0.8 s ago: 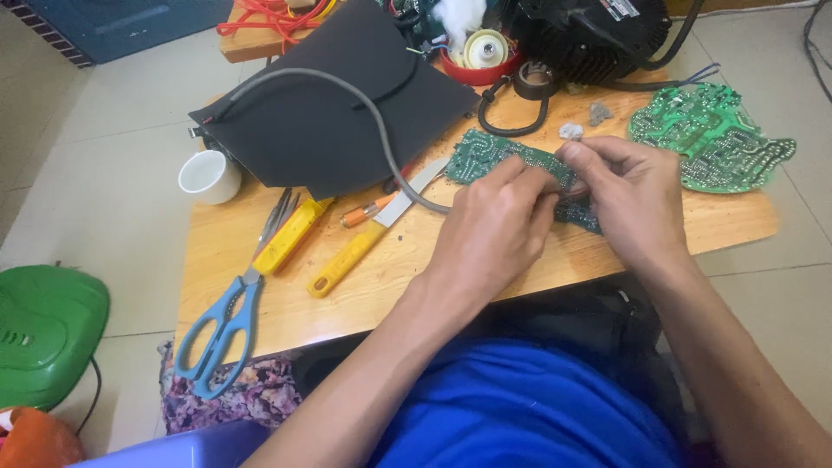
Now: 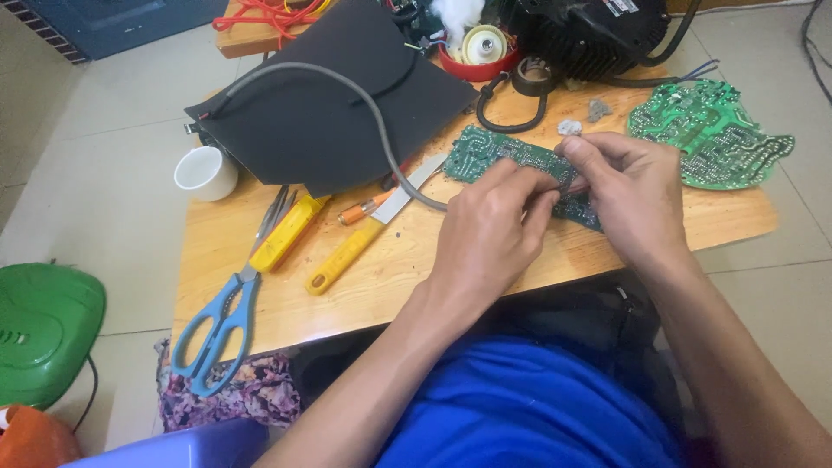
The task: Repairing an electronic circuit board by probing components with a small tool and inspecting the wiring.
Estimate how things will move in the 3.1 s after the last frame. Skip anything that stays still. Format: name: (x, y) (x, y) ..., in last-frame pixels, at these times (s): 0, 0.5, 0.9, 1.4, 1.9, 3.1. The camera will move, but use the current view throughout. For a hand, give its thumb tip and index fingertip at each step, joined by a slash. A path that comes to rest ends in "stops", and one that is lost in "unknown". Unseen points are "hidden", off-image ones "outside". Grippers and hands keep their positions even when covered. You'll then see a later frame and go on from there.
left hand: (551, 196)/(554, 190) (554, 196)/(553, 190) (559, 195)/(557, 191) (557, 198)/(556, 193) (551, 199)/(552, 193) (458, 147)/(478, 171)
right hand: (563, 142)/(558, 153) (563, 143)/(558, 150) (565, 142)/(559, 147) (566, 142)/(560, 147) (564, 142)/(558, 147) (627, 111)/(602, 116)

